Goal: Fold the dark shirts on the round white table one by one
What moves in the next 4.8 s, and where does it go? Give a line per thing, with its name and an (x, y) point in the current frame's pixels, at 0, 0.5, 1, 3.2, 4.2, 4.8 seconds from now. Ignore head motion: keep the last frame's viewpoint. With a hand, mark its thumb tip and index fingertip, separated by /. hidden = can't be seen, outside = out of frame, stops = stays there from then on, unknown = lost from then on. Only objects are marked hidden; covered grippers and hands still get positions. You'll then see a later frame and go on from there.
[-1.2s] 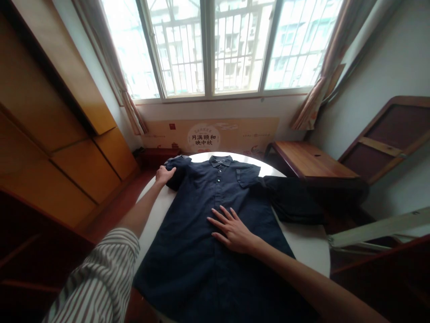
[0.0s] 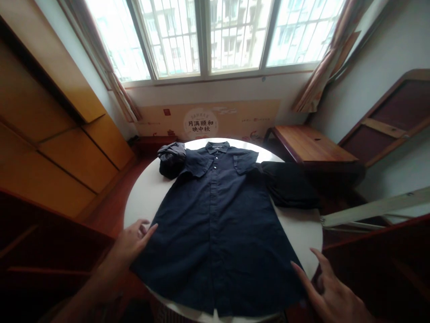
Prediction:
navy button-up shirt: (214, 203) (215, 203) (211, 206) (250, 210) (248, 211) (228, 201)
left hand: (156, 225)/(150, 226) (151, 249)/(140, 255) (152, 260)/(145, 270) outside (223, 158)/(221, 156) (211, 170)/(212, 166)
right hand: (299, 271)/(293, 255) (310, 271)/(309, 254) (198, 169)/(195, 168) (252, 140)/(255, 140) (273, 229)/(271, 222) (258, 246)/(257, 221)

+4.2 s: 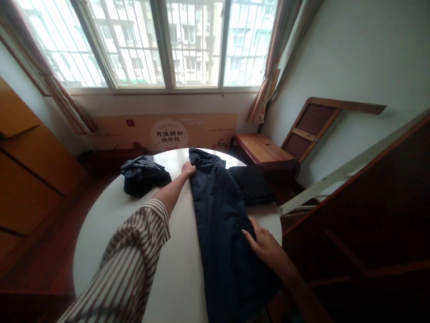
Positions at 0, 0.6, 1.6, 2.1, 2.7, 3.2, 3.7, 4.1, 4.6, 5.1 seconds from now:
navy button-up shirt: (223, 215) (204, 210) (201, 208) (200, 208) (204, 208) stops
left hand: (195, 167)/(192, 165) (184, 181)/(184, 177) (177, 302)/(191, 289) (178, 306)/(188, 290) (178, 300)/(186, 297) (173, 316)/outside (188, 175)/(191, 174) (190, 172)/(190, 165) (185, 171)/(189, 165) (185, 172)/(189, 164)
right hand: (245, 229)/(242, 222) (234, 248)/(231, 224) (246, 271)/(240, 262) (237, 256)/(223, 248) (259, 252)/(243, 238) (265, 262)/(242, 254) unknown

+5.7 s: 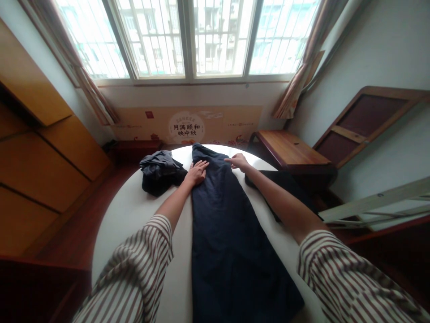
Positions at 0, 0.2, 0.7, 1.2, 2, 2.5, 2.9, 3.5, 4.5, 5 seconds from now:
navy button-up shirt: (223, 212) (223, 212) (223, 213) (224, 213) (224, 210) (223, 209) (223, 213) (223, 213) (225, 220) (224, 220)
left hand: (205, 171)/(209, 163) (205, 171)/(209, 163) (204, 171)/(209, 164) (204, 172)/(209, 166) (204, 172)/(209, 166) (204, 172)/(209, 166) (205, 172)/(209, 165) (206, 171)/(209, 165) (225, 195)/(229, 186) (215, 187)/(217, 175)
right hand: (223, 160)/(228, 162) (223, 171)/(230, 171) (219, 166)/(217, 165) (217, 158)/(220, 158) (224, 153)/(227, 151) (226, 159)/(231, 150) (224, 179)/(224, 171) (218, 299)/(202, 256) (252, 214)/(255, 219) (231, 191)/(226, 190)

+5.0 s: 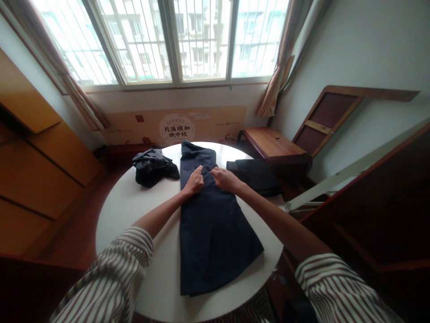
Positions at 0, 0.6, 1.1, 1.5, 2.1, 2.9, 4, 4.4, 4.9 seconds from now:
navy button-up shirt: (209, 202) (209, 202) (209, 202) (209, 202) (204, 217) (204, 192) stops
left hand: (201, 176)/(203, 167) (200, 175)/(204, 168) (172, 247)/(192, 250) (193, 257)/(207, 258) (165, 221)/(170, 225) (183, 165)/(184, 159) (196, 171)/(198, 166) (187, 229)/(194, 208) (195, 177)/(200, 171)
right hand: (212, 176)/(210, 177) (217, 214)/(213, 198) (254, 285)/(241, 250) (243, 271)/(227, 245) (253, 224)/(249, 218) (210, 166)/(212, 157) (197, 273)/(188, 232) (220, 233)/(211, 215) (184, 211)/(179, 198)

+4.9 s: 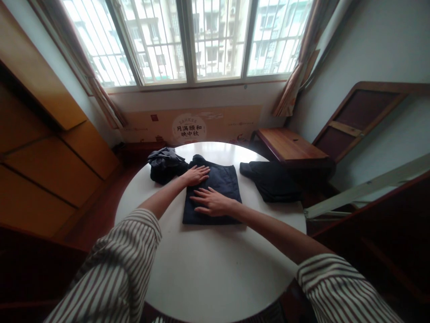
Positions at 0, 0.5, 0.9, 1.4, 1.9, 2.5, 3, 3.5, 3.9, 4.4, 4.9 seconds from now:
navy button-up shirt: (214, 193) (214, 193) (214, 193) (214, 193) (212, 192) (214, 217) (212, 206) (211, 209) (211, 209) (201, 221) (208, 215)
left hand: (207, 177)/(212, 171) (207, 175)/(211, 168) (207, 175)/(212, 168) (208, 174)/(212, 168) (192, 233)/(197, 216) (179, 221)/(187, 219) (190, 186)/(189, 187) (209, 221)/(210, 202) (181, 229)/(193, 218) (192, 174)/(194, 171) (198, 191)/(199, 191)
right hand: (196, 211)/(191, 197) (210, 183)/(212, 184) (219, 180)/(219, 172) (223, 247)/(214, 220) (244, 223)/(234, 216) (256, 232)/(249, 226) (233, 189)/(231, 184) (221, 210)/(217, 196) (224, 229)/(221, 201) (215, 210)/(209, 198) (227, 201)/(216, 195)

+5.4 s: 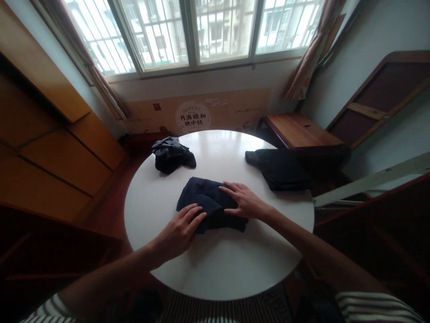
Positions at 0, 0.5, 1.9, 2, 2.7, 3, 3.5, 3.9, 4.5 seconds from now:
navy button-up shirt: (211, 205) (211, 204) (211, 206) (210, 206) (211, 205) (211, 205) (205, 214) (211, 212) (210, 210)
left hand: (194, 229)/(208, 214) (177, 240)/(179, 232) (168, 237)/(173, 230) (174, 215)/(184, 200) (196, 189)/(196, 179) (196, 190)/(191, 180) (211, 171)/(209, 169) (221, 214)/(231, 204) (214, 260)/(222, 224)
right hand: (223, 211)/(219, 187) (226, 198)/(220, 187) (198, 200)/(190, 188) (197, 201)/(190, 188) (246, 197)/(243, 193) (238, 191)/(241, 185) (220, 242)/(229, 242) (237, 200)/(237, 199) (219, 186)/(218, 177)

